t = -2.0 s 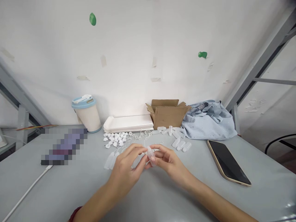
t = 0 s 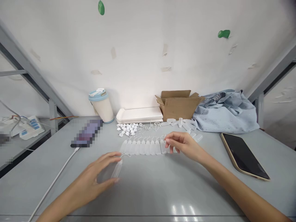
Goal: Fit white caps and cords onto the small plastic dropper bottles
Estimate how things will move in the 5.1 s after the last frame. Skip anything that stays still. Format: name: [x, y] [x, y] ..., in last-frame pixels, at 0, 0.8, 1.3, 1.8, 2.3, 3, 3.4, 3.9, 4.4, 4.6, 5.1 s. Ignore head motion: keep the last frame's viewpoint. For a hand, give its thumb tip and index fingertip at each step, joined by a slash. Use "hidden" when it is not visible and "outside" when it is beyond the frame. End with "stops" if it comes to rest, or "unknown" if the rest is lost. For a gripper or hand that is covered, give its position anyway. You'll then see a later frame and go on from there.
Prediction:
translucent dropper bottle: hidden [185, 135] [181, 134] [161, 142] [168, 141] [165, 144] [166, 149] [167, 148] stops
thin white cord: hidden hidden hidden hidden hidden hidden hidden [163, 138] [161, 131] [161, 130] hidden
left hand: [116, 174]/[121, 159] [147, 131]/[151, 131] [143, 131]/[145, 133] [153, 139]/[156, 138] [159, 142]/[159, 142] [161, 144]/[163, 144] [160, 144]/[165, 144] [161, 146]/[168, 143] [161, 146]/[168, 144] [161, 145]/[165, 141] [161, 145]/[165, 140]
right hand: [166, 139]/[165, 144] [191, 131]/[181, 128] [188, 136]/[179, 132] [163, 147]/[160, 139] [166, 141]/[169, 138] [165, 142]/[172, 145] [164, 143]/[165, 139] [167, 141]/[165, 139] [167, 140]/[165, 138] [167, 140]/[166, 139] [168, 139]/[168, 139]

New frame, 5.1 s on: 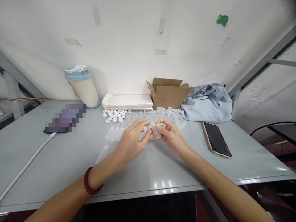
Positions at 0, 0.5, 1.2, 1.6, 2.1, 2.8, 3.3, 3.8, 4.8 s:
translucent dropper bottle: [156, 131] [165, 120] [166, 117] [160, 121] [153, 127] [152, 128] [151, 131] [150, 130] [123, 155]
thin white cord: hidden hidden hidden [148, 112] [147, 123] [144, 120] [146, 116] [145, 117] [128, 141]
left hand: [149, 130]/[153, 125] [141, 124]/[144, 123] [151, 113]/[153, 116] [148, 109]/[148, 109] [150, 124]/[149, 123] [149, 126]/[151, 130] [152, 128]/[154, 126] [151, 129]/[152, 130] [119, 161]/[129, 145]
right hand: [156, 124]/[157, 125] [168, 114]/[168, 113] [165, 115]/[167, 113] [159, 122]/[160, 118] [152, 131]/[151, 124] [152, 132]/[149, 123] [149, 136]/[152, 123] [150, 134]/[149, 126] [144, 142]/[146, 144]

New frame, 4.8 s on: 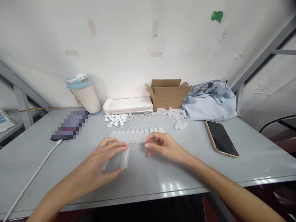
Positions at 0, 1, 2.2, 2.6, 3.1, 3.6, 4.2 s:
translucent dropper bottle: [124, 158] [110, 162] [111, 159] stops
thin white cord: [129, 144] [116, 146] [117, 145] stops
left hand: [121, 165]/[130, 149] [107, 172]/[114, 152] [113, 167]/[116, 151] [106, 170]/[112, 150] [112, 167]/[113, 148] [114, 168]/[117, 149] [113, 167]/[117, 151]

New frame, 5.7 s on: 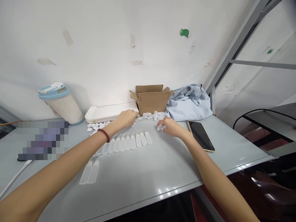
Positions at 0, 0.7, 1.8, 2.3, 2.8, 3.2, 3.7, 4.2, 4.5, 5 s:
translucent dropper bottle: [160, 126] [157, 127] [142, 131] [133, 139] [133, 140] [131, 140] [134, 136] [134, 140] [133, 139] [135, 146]
thin white cord: hidden [118, 119] [126, 137] [125, 135] [126, 134] [125, 133] [128, 133] [130, 129] [133, 127] [136, 133]
left hand: [133, 118]/[135, 119] [118, 117]/[119, 118] [128, 134]/[127, 135] [130, 135]/[130, 137] [134, 137]/[134, 138] [131, 139]/[133, 134] [127, 139]/[131, 130] [134, 137]/[136, 141] [131, 137]/[133, 135] [136, 149]/[139, 141]
right hand: [166, 129]/[157, 126] [163, 130]/[153, 126] [145, 133]/[141, 126] [136, 144]/[134, 136] [136, 145]/[133, 137] [134, 144]/[133, 135] [133, 142]/[134, 135] [131, 146]/[133, 138] [133, 143]/[131, 137] [132, 142]/[133, 139]

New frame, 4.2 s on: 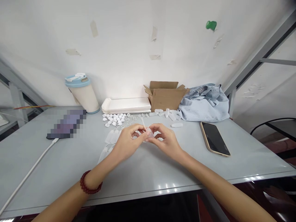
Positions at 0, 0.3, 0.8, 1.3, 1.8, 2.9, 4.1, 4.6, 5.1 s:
translucent dropper bottle: [149, 133] [148, 132] [150, 139] [123, 163] [116, 158] [114, 162] stops
translucent dropper bottle: [177, 125] [177, 125] [177, 125] [177, 125] [177, 125] [177, 125] [154, 125] [148, 129] [148, 130]
thin white cord: [143, 123] [146, 122] [148, 127] [128, 148] [122, 145] [120, 145] hidden hidden hidden
thin white cord: hidden hidden hidden hidden hidden hidden [132, 118] [141, 123] [143, 124]
left hand: [150, 130]/[150, 134] [146, 130]/[147, 129] [149, 142]/[153, 135] [121, 172]/[127, 155] [115, 165]/[121, 152] [123, 122]/[128, 122] [131, 118]/[132, 121] [142, 125]/[143, 125] [143, 125]/[146, 127]
right hand: [146, 139]/[148, 132] [147, 136]/[146, 130] [147, 135]/[147, 133] [141, 155]/[138, 158] [144, 148]/[141, 153] [181, 121]/[175, 117] [157, 128]/[156, 125] [151, 133]/[149, 130] [151, 133]/[150, 131]

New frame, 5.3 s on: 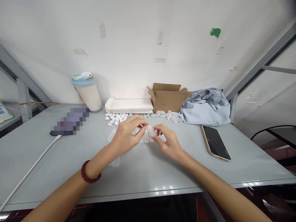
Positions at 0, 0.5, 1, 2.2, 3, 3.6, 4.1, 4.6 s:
translucent dropper bottle: [151, 131] [151, 132] [153, 132] [147, 137] [122, 159] stops
thin white cord: [147, 125] [149, 122] [154, 122] [149, 126] [127, 146] stops
left hand: [145, 125]/[149, 128] [146, 129]/[154, 127] [149, 133]/[157, 129] [145, 143]/[152, 129] [119, 165]/[128, 152] [121, 159]/[128, 146] [128, 120]/[131, 122] [124, 117]/[130, 111]
right hand: [153, 135]/[152, 132] [152, 136]/[151, 130] [154, 134]/[154, 123] [153, 134]/[151, 132] [152, 133]/[150, 138] [154, 130]/[152, 134] [168, 119]/[165, 118] [164, 117]/[160, 115]

